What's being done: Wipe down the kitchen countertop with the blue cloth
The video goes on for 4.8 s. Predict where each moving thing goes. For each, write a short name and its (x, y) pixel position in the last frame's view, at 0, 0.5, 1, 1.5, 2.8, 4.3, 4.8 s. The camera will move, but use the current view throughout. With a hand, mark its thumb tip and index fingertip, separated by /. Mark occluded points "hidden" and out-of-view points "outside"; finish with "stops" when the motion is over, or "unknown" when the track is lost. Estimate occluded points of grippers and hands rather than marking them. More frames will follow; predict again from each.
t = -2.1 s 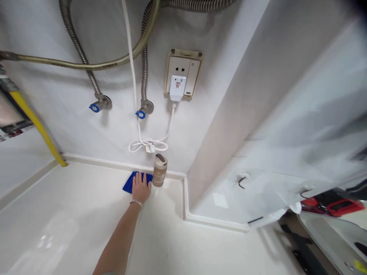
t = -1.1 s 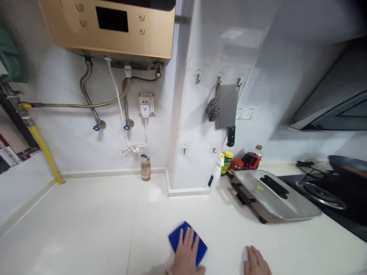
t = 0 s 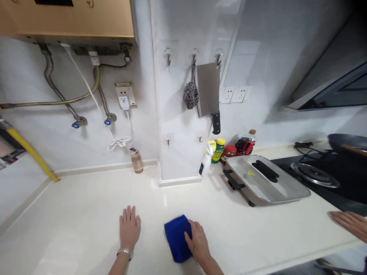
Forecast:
blue cloth: (178, 238) (179, 242) (180, 239) (185, 215) (202, 222) (213, 166) (214, 174)
right hand: (189, 233)/(188, 222) (191, 235)/(185, 227) (190, 241)/(184, 231) (193, 207)/(189, 207) (194, 218)/(194, 205) (211, 165)/(214, 165) (212, 173)/(213, 170)

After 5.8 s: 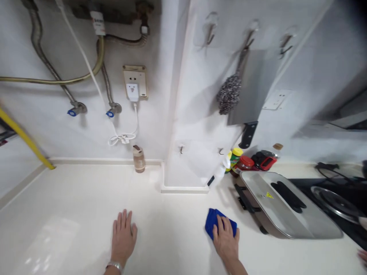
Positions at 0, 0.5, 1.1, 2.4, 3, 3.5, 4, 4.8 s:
blue cloth: (220, 225) (179, 206) (155, 235) outside outside outside outside (178, 208)
left hand: (133, 225)/(131, 213) (133, 227)/(131, 213) (132, 225)/(131, 212) (82, 253)/(77, 239) (83, 252)/(77, 240) unknown
right hand: (216, 228)/(218, 217) (172, 206)/(178, 198) (147, 243)/(150, 223) outside outside/(127, 260) outside/(180, 266) outside (171, 207)/(178, 198)

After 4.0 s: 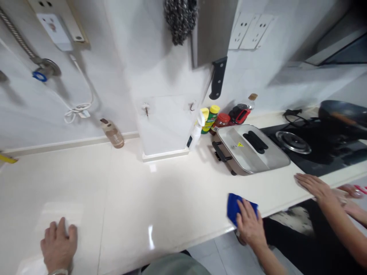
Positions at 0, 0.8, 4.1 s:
blue cloth: (240, 210) (159, 173) (105, 210)
left hand: (73, 226)/(64, 216) (67, 231)/(60, 223) (123, 208)/(115, 195)
right hand: (238, 215)/(238, 201) (153, 173)/(159, 165) (166, 221)/(161, 215)

